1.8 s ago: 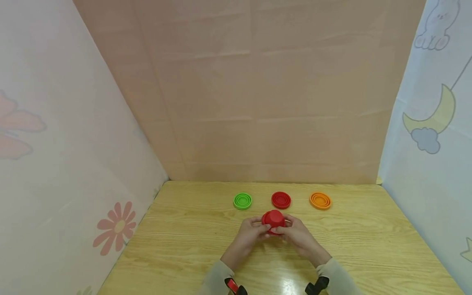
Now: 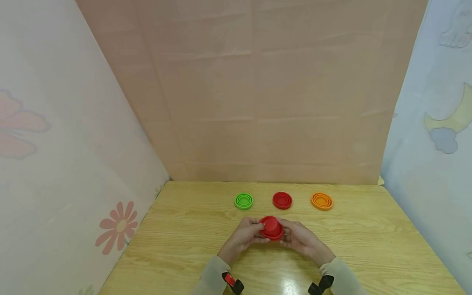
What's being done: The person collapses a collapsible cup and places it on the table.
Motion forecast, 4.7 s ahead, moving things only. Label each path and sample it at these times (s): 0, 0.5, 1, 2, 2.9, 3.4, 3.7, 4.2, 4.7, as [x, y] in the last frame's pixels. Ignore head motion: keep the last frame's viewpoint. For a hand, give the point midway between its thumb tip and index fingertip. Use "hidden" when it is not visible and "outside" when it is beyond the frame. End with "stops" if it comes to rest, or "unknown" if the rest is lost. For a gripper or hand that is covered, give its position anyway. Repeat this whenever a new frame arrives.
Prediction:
right hand: [278, 223] [281, 227] [281, 228] [282, 225] [282, 231] [283, 232] [280, 233] stops

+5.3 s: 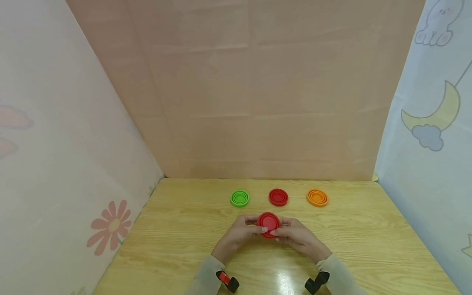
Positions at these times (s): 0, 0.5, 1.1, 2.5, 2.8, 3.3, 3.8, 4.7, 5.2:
left hand: [271, 227] [269, 227] [265, 228] [266, 225] [264, 220] [264, 225] [265, 227] stops

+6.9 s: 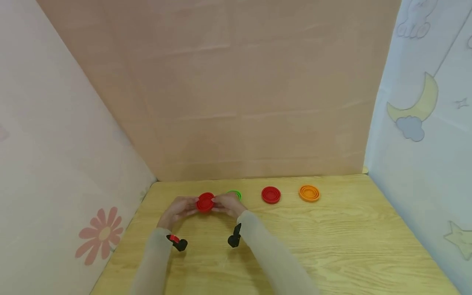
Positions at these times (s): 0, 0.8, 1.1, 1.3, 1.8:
left hand: [201, 201] [194, 201] [194, 200] [194, 200] [191, 201]

